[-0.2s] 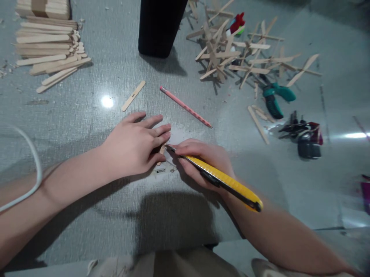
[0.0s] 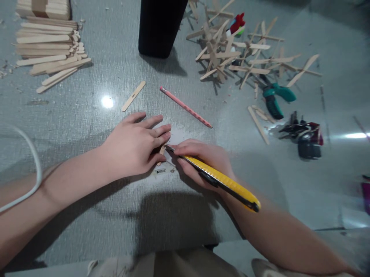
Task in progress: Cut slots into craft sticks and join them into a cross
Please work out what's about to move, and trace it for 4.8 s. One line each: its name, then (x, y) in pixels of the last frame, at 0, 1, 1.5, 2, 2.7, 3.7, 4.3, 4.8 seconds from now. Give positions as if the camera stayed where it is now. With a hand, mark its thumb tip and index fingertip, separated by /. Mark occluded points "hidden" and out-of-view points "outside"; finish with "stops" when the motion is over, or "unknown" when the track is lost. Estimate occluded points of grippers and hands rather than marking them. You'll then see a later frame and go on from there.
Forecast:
yellow and black utility knife: (216, 178) (259, 163) (218, 140) (198, 144) (227, 115) (234, 109) stops
wooden craft stick: (162, 152) (163, 143) (165, 141) (172, 141) (173, 145) (176, 181) (131, 123) (125, 90)
slotted wooden craft stick: (133, 95) (133, 95) (133, 95) (133, 95) (133, 95) (133, 95) (144, 93) (153, 92)
left hand: (165, 154)/(169, 138) (171, 157)/(162, 144) (156, 147)/(153, 152) (168, 149)/(168, 143) (163, 149)/(166, 149) (166, 179)/(169, 183) (146, 106)/(141, 91) (131, 98)/(127, 87)
right hand: (178, 158)/(171, 160) (213, 145)/(199, 146) (197, 144)/(204, 139) (189, 154)/(187, 131) (222, 120)/(219, 109) (188, 137)/(182, 134) (119, 105)/(115, 89) (138, 109)/(139, 94)

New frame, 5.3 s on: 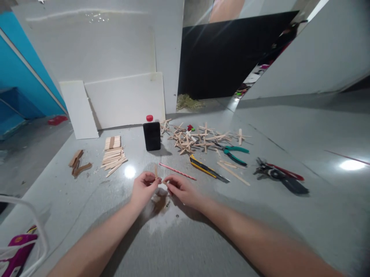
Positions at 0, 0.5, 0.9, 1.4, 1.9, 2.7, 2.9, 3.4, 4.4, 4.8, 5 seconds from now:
wooden craft stick: (156, 175) (160, 178) (161, 179) (161, 180) (161, 183) (164, 183) (163, 181) (163, 181) (160, 182) stops
slotted wooden craft stick: (165, 182) (166, 182) (167, 182) (166, 182) (167, 185) (170, 186) (168, 183) (170, 178) (168, 189) stops
left hand: (158, 176)/(156, 172) (161, 179)/(160, 174) (164, 182)/(163, 177) (164, 184)/(163, 179) (165, 188)/(162, 182) (167, 191)/(164, 184) (163, 185)/(161, 179) (165, 186)/(164, 181) (160, 187)/(158, 183) (160, 185)/(159, 184) (159, 186)/(157, 179)
right hand: (162, 184)/(161, 184) (162, 185)/(162, 185) (164, 184)/(161, 185) (166, 185)/(160, 187) (162, 188)/(162, 191) (168, 187)/(165, 193) (167, 184)/(164, 188) (169, 177)/(168, 177) (166, 193)/(163, 186) stops

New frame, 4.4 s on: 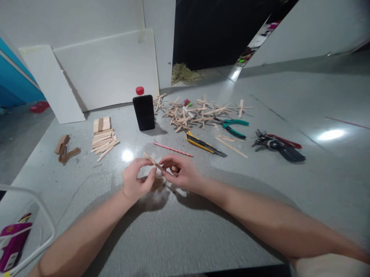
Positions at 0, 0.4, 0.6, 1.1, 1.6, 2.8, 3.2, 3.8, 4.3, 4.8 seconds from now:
slotted wooden craft stick: (162, 168) (162, 169) (161, 168) (162, 164) (164, 169) (163, 163) (163, 165) (164, 166) (166, 166) (166, 154)
left hand: (154, 167)/(151, 164) (154, 165)/(153, 165) (153, 166)/(150, 159) (152, 162)/(150, 160) (158, 165)/(156, 164) (157, 162)/(156, 162) (159, 164)/(159, 167) (161, 166)/(159, 162) (160, 166)/(162, 165) (160, 166)/(158, 162)
right hand: (161, 173)/(157, 166) (163, 174)/(156, 168) (163, 173)/(156, 168) (161, 168)/(157, 163) (162, 169)/(157, 170) (163, 165)/(158, 166) (162, 167)/(154, 167) (162, 168)/(159, 172) (164, 167)/(163, 174) (166, 155)/(165, 157)

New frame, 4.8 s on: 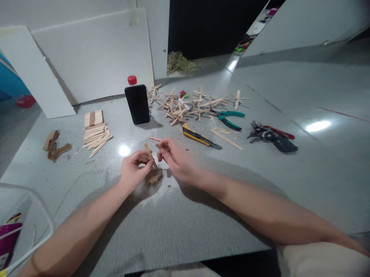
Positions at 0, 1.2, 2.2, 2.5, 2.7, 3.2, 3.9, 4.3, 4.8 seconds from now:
slotted wooden craft stick: (160, 148) (159, 159) (157, 161) (159, 160) (159, 159) (162, 156) (161, 161) stops
left hand: (154, 160)/(152, 157) (153, 162)/(149, 161) (148, 155)/(149, 157) (146, 154)/(148, 154) (147, 154)/(149, 155) (134, 148)/(133, 145) (147, 158)/(148, 159) (144, 158)/(144, 161) (149, 158)/(148, 155)
right hand: (160, 150)/(159, 152) (155, 161)/(148, 160) (158, 164)/(144, 158) (157, 161)/(146, 158) (156, 159)/(147, 156) (157, 156)/(150, 154) (153, 163)/(147, 158) (153, 160)/(150, 160) (154, 162)/(154, 159)

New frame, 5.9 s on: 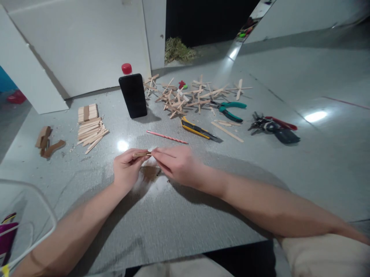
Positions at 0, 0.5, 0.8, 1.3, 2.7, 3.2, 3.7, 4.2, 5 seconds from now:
wooden craft stick: (143, 155) (145, 157) (145, 155) (145, 154) (143, 154) (149, 141) (153, 140) (150, 143) (156, 157)
slotted wooden craft stick: (157, 157) hidden hidden hidden (161, 150) (165, 140) (166, 139) (166, 140) (164, 146)
left hand: (148, 155)/(149, 154) (149, 157)/(148, 154) (150, 155)/(150, 154) (150, 156)/(150, 157) (151, 157)/(148, 154) (139, 147)/(140, 143) (131, 147)/(134, 138) (143, 149)/(139, 144) (160, 165)/(158, 157)
right hand: (156, 159)/(150, 160) (158, 162)/(151, 160) (160, 159)/(155, 161) (159, 159)/(153, 159) (152, 157)/(152, 153) (158, 145)/(158, 143) (159, 143)/(160, 142) (158, 146)/(159, 145) (158, 150)/(158, 140)

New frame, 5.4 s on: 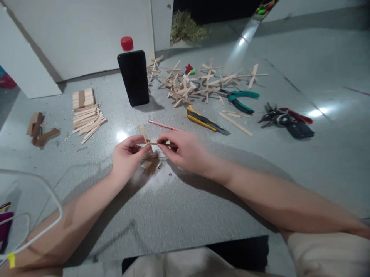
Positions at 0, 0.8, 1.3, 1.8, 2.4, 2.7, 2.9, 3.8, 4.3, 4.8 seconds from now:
wooden craft stick: (146, 141) (149, 141) (151, 143) (154, 143) (152, 144) (153, 143) (154, 143) (146, 141) (149, 143) (148, 144)
left hand: (151, 147)/(148, 140) (150, 145)/(148, 140) (153, 148)/(149, 145) (155, 149)/(151, 144) (154, 147)/(151, 147) (137, 133)/(136, 137) (126, 131)/(122, 124) (153, 147)/(152, 141) (156, 150)/(154, 142) (155, 151)/(154, 143)
right hand: (159, 146)/(158, 149) (160, 148)/(155, 150) (161, 148)/(157, 153) (160, 148)/(157, 154) (159, 149)/(154, 153) (160, 147)/(154, 151) (161, 147)/(154, 151) (166, 146)/(154, 151) (162, 148)/(156, 152) (161, 152)/(157, 157)

